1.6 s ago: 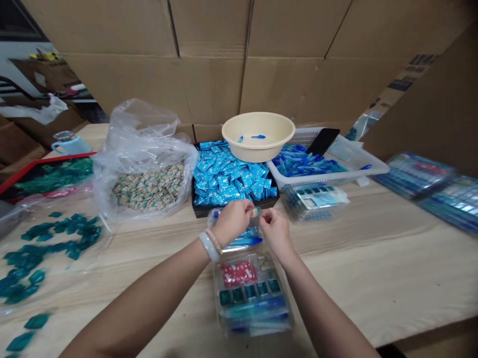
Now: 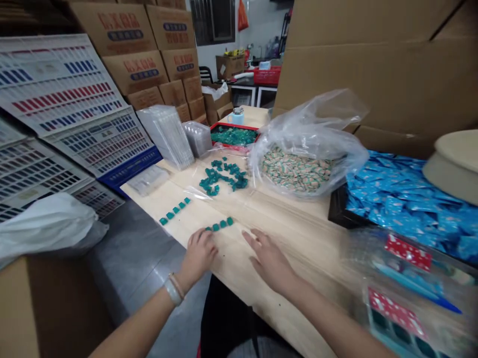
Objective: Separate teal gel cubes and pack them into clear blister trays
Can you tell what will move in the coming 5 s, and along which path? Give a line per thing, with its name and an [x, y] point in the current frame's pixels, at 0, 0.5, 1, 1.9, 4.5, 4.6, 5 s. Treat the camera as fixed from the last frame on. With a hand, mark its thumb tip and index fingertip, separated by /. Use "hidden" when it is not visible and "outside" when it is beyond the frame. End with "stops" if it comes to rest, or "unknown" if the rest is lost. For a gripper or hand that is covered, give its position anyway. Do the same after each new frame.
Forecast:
small beige and green packet: hidden hidden [471, 269] outside hidden hidden hidden
clear tray with red packet and blue pen: [409, 271] [409, 271] [409, 271] outside hidden hidden outside
clear blister insert with five teal cubes: [216, 228] [297, 241] [448, 273] outside hidden hidden outside
clear blister insert with five teal cubes: [176, 211] [176, 211] hidden hidden [177, 210] [182, 216] [259, 250]
clear tray with blue packet and blue pen: hidden hidden hidden [470, 286] hidden [406, 273] [406, 273]
left hand: [212, 247]/[213, 247] [257, 240]/[262, 236] [407, 239]/[403, 228] outside/[465, 224] [199, 220]/[195, 220] [194, 226]/[192, 229] [255, 273]/[255, 279]
right hand: [262, 253]/[250, 236] [328, 259]/[319, 256] outside/[470, 275] outside unknown

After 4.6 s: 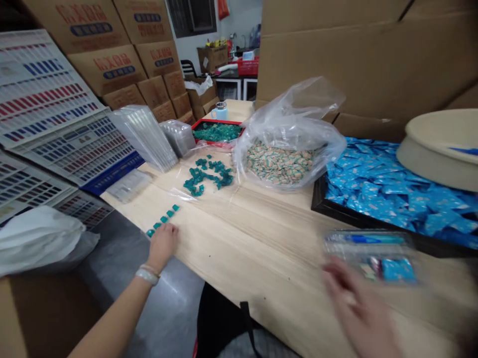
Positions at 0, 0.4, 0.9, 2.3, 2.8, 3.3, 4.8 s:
clear blister insert with five teal cubes: [164, 220] [242, 246] [270, 253] [383, 265] [373, 268] [356, 264] outside
clear tray with blue packet and blue pen: [371, 256] [371, 256] hidden [361, 262] [354, 268] [343, 266] outside
stack of clear trays with packets and pens: [367, 263] [367, 263] hidden [392, 283] stops
left hand: [175, 229]/[174, 232] [236, 271]/[237, 276] unknown
right hand: [323, 278]/[322, 260] [253, 276]/[251, 253] [275, 304]/[278, 294] [476, 296]/[462, 292] [439, 304]/[433, 291] [416, 293]/[420, 286] outside

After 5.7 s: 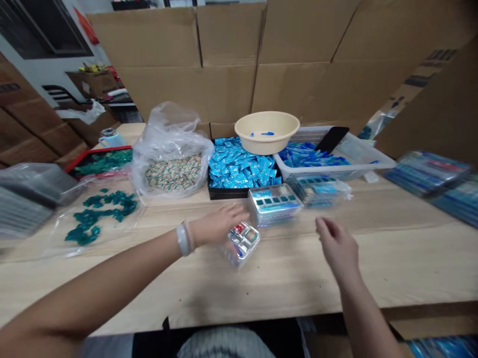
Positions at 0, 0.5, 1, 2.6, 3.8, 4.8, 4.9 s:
stack of clear trays with packets and pens: [239, 242] [209, 215] [197, 213] stops
stack of clear blister inserts: hidden [30, 188] [30, 188] [31, 183] [13, 314] [1, 303] [1, 303]
left hand: [241, 257]/[255, 219] [202, 224]/[199, 203] outside [35, 195]/[24, 193] outside outside outside
right hand: [311, 221]/[311, 222] [221, 229]/[229, 219] [66, 257]/[63, 261] [22, 178]/[38, 171] [8, 333]/[11, 321] [3, 322]/[11, 313] [8, 320]/[16, 317]

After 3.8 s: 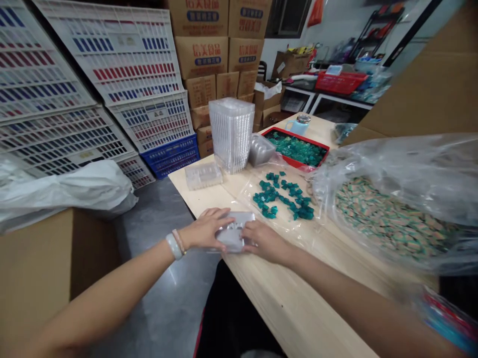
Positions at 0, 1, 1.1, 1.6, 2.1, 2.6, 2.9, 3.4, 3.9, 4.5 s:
stack of clear blister inserts: [235, 232] [222, 208] stops
clear blister insert: hidden [229, 221] [232, 220] [310, 263] [305, 264] [305, 264] hidden hidden hidden hidden
clear blister insert: hidden hidden hidden hidden [228, 210] [228, 210] [228, 209] [291, 242] [292, 258] [292, 258]
left hand: [226, 259]/[236, 223] [224, 245]/[232, 215] [225, 243]/[231, 218] [223, 246]/[229, 213] [222, 232]/[230, 215] [222, 231]/[230, 214] [218, 232]/[226, 203] [224, 229]/[232, 203] [222, 225]/[231, 203] [223, 225]/[232, 203]
right hand: [243, 256]/[241, 243] [239, 240]/[239, 234] [239, 240]/[238, 238] [326, 305]/[316, 316] [229, 227]/[231, 230] [232, 229]/[231, 233] [228, 227]/[227, 231] [282, 271]/[281, 271] [228, 224]/[230, 227] [231, 224]/[230, 226]

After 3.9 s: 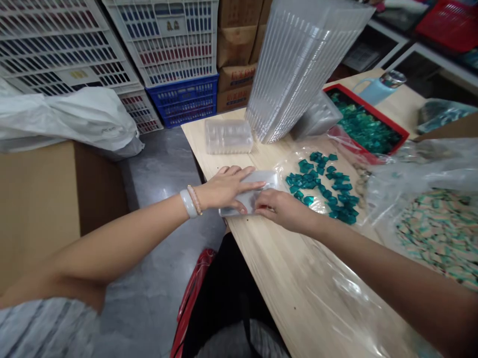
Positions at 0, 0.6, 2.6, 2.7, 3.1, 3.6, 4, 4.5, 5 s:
stack of clear blister inserts: [250, 192] [250, 192] [250, 192] [250, 192] [250, 192] [250, 192] [250, 192] [250, 192] [250, 179]
left hand: [247, 211]/[266, 185] [248, 211]/[266, 186] [242, 205]/[257, 177] [246, 198]/[257, 162] [337, 327]/[332, 319] [299, 312]/[295, 310] [367, 318]/[357, 318] [296, 265]/[296, 257] [247, 197]/[250, 181]

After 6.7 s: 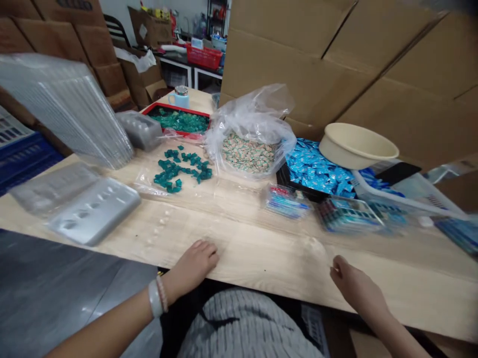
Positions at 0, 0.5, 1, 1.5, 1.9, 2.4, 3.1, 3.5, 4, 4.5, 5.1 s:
stack of clear blister inserts: [96, 210] [96, 210] [96, 210] [99, 207] [87, 199] [80, 192] stops
clear blister insert: [314, 259] [302, 264] hidden hidden hidden hidden hidden hidden hidden hidden hidden
teal gel cube: hidden hidden hidden hidden hidden [186, 186] [188, 187] [208, 183] [188, 213] stops
left hand: [217, 261]/[218, 264] [293, 303]/[287, 284] [227, 251]/[224, 238] [130, 211]/[121, 192] [106, 207]/[104, 188] [182, 190]/[185, 191] [191, 183]/[191, 180] [201, 233]/[202, 218] [201, 257]/[201, 240] [168, 201]/[171, 198] [177, 192]/[175, 191]
right hand: [332, 269]/[335, 274] [310, 258]/[308, 259] [257, 233]/[257, 237] [191, 182]/[182, 184] [181, 182]/[177, 187] [191, 187]/[188, 186] [193, 189]/[188, 187] [211, 185]/[209, 184] [191, 211]/[189, 214] [182, 191]/[178, 191] [193, 190]/[190, 191]

